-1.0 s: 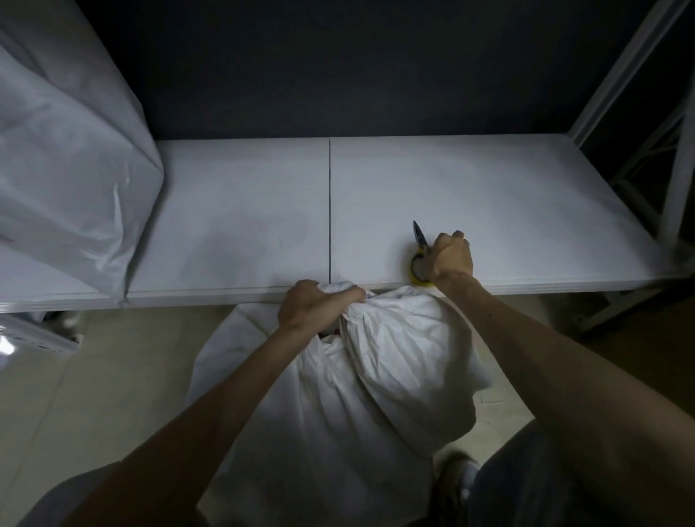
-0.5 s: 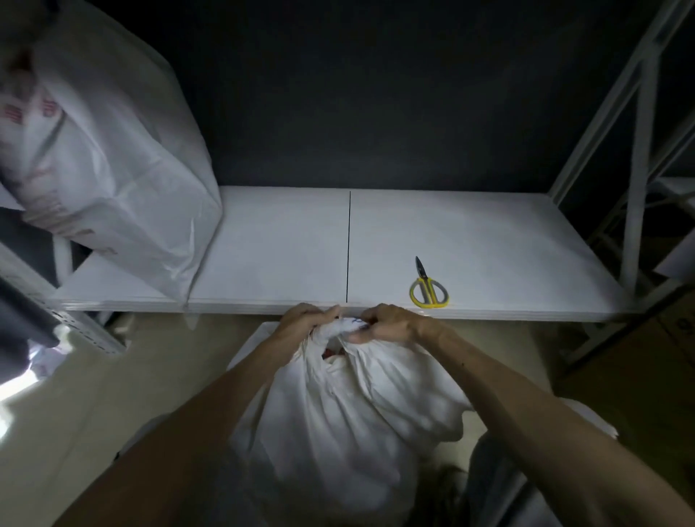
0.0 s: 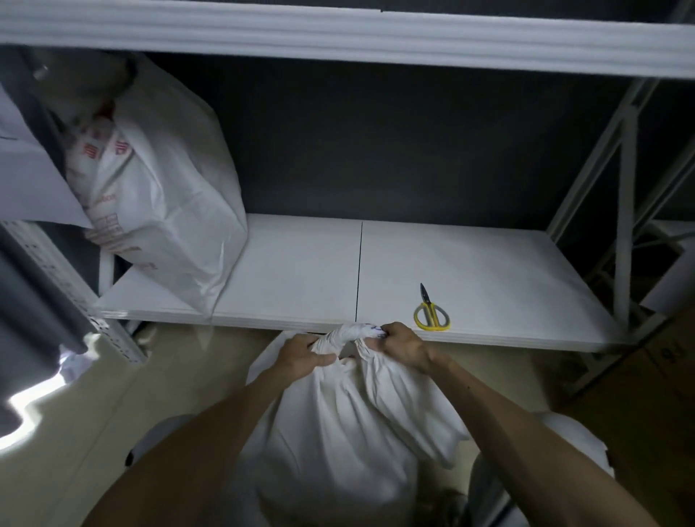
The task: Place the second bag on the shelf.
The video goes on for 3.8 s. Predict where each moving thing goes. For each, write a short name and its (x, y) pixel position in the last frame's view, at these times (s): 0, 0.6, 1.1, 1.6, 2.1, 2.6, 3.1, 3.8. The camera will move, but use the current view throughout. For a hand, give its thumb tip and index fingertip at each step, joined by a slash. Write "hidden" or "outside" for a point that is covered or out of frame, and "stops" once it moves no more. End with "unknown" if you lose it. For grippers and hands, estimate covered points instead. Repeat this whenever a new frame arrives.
white woven sack with tied neck: (347, 424) (330, 382) (292, 347) (281, 291) (298, 253) (304, 234) (311, 244) (296, 234)
left hand: (340, 361)/(328, 356) (327, 276)/(299, 287) (331, 204)/(302, 217) (291, 154)/(252, 126) (260, 214)/(231, 202) (280, 244)/(246, 221) (281, 245)/(245, 230) (264, 229)/(233, 222)
right hand: (368, 342)/(369, 346) (341, 313)/(362, 267) (321, 251)/(338, 204) (318, 156)/(343, 130) (322, 103)/(356, 90) (287, 132)/(318, 137) (346, 177)/(386, 162) (301, 268)/(332, 203)

